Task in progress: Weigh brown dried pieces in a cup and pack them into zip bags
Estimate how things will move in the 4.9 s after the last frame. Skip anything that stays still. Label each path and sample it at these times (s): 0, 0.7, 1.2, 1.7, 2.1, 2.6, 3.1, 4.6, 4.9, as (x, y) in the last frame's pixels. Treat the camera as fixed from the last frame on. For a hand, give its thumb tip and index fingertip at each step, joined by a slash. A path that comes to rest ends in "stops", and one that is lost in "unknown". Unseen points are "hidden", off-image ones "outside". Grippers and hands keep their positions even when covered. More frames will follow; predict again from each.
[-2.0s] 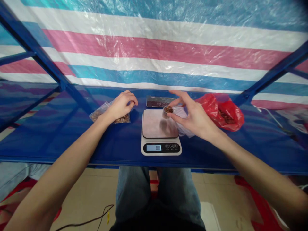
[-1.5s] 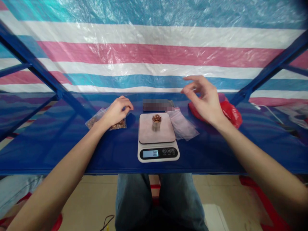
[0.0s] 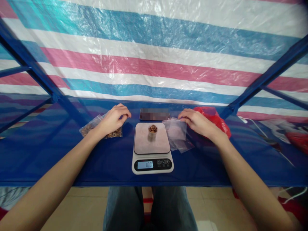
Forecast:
small clear plastic cup: (152, 134) (152, 134) (152, 134) (152, 134) (152, 134) (152, 134) (152, 134) (132, 112) (148, 110)
small clear zip bag: (176, 129) (172, 127) (154, 97) (151, 97) (153, 102) (152, 106) (132, 117) stops
left hand: (127, 115)/(131, 119) (127, 110)/(133, 112) (164, 91)/(162, 97) (159, 92)/(156, 97) (156, 97)/(162, 97) (152, 98)/(157, 97) (134, 114)/(139, 113) (137, 118)/(137, 113) (139, 115)/(136, 112)
right hand: (182, 118)/(180, 122) (180, 125)/(183, 127) (158, 84)/(159, 86) (154, 88)/(156, 89) (157, 92)/(152, 94) (156, 104)/(148, 105) (159, 132)/(158, 121) (139, 111)/(133, 109) (133, 107)/(129, 110)

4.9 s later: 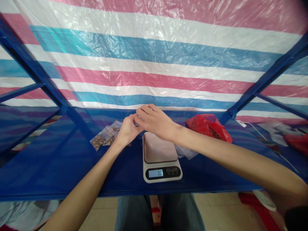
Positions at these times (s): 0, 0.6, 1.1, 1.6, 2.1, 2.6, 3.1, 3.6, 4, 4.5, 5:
small clear plastic cup: (156, 120) (180, 116) (184, 122) (187, 128) stops
small clear zip bag: (140, 127) (142, 125) (138, 129) (159, 141) (163, 141) (165, 142) (168, 145) (163, 141) (162, 142) (136, 124) (111, 119)
left hand: (146, 125)/(143, 122) (145, 116)/(143, 113) (147, 117)/(143, 116) (170, 130)/(159, 124) (166, 127)/(163, 133) (169, 130)/(165, 136) (172, 132)/(167, 137) (171, 135)/(166, 138) (169, 132)/(161, 137) (136, 108)/(131, 117) (114, 104)/(111, 113)
right hand: (142, 119)/(138, 121) (178, 117)/(181, 120) (181, 125)/(187, 130) (166, 133)/(168, 143) (170, 130)/(172, 138) (168, 131)/(170, 140) (169, 133)/(171, 141) (169, 137)/(170, 145) (168, 135)/(172, 142) (186, 123)/(182, 125) (191, 118)/(189, 122)

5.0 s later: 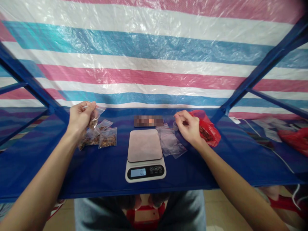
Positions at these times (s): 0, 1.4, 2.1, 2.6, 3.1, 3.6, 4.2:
left hand: (98, 102)/(95, 111) (102, 117)/(111, 115) (105, 117)/(113, 116) (107, 117)/(115, 117) (109, 118)/(116, 117) (110, 117)/(117, 118) (111, 119)/(118, 121)

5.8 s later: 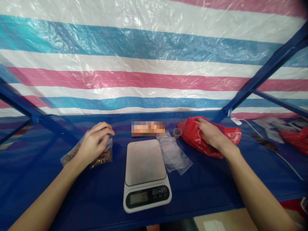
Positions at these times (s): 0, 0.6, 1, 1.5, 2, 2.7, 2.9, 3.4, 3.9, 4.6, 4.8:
left hand: (108, 132)/(114, 137) (108, 133)/(115, 137) (109, 133)/(115, 137) (110, 133)/(115, 137) (112, 134)/(117, 138) (113, 135)/(118, 139) stops
right hand: (200, 129)/(187, 123) (199, 126)/(189, 123) (198, 121)/(194, 120) (191, 121)/(191, 119) (179, 130)/(176, 133) (177, 132)/(174, 135) (177, 132)/(174, 135) (177, 132)/(174, 138) (175, 132)/(174, 138) (193, 119)/(188, 121) (203, 124)/(202, 128)

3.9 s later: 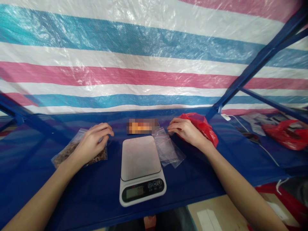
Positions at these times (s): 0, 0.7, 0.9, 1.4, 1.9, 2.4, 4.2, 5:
left hand: (109, 133)/(113, 137) (108, 133)/(112, 138) (109, 133)/(113, 139) (105, 132)/(108, 137) (109, 134)/(113, 140) (108, 134)/(112, 141) stops
right hand: (170, 128)/(168, 134) (186, 116)/(182, 117) (195, 120)/(195, 124) (194, 130)/(186, 124) (192, 127)/(183, 123) (189, 122)/(182, 120) (195, 122)/(187, 122) (194, 122)/(188, 121)

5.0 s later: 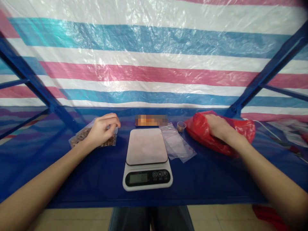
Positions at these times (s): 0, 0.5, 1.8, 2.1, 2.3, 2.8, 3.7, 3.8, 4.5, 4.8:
left hand: (116, 122)/(119, 130) (113, 120)/(116, 128) (111, 118)/(115, 126) (114, 120)/(117, 128) stops
right hand: (206, 120)/(200, 120) (198, 123)/(192, 125) unknown

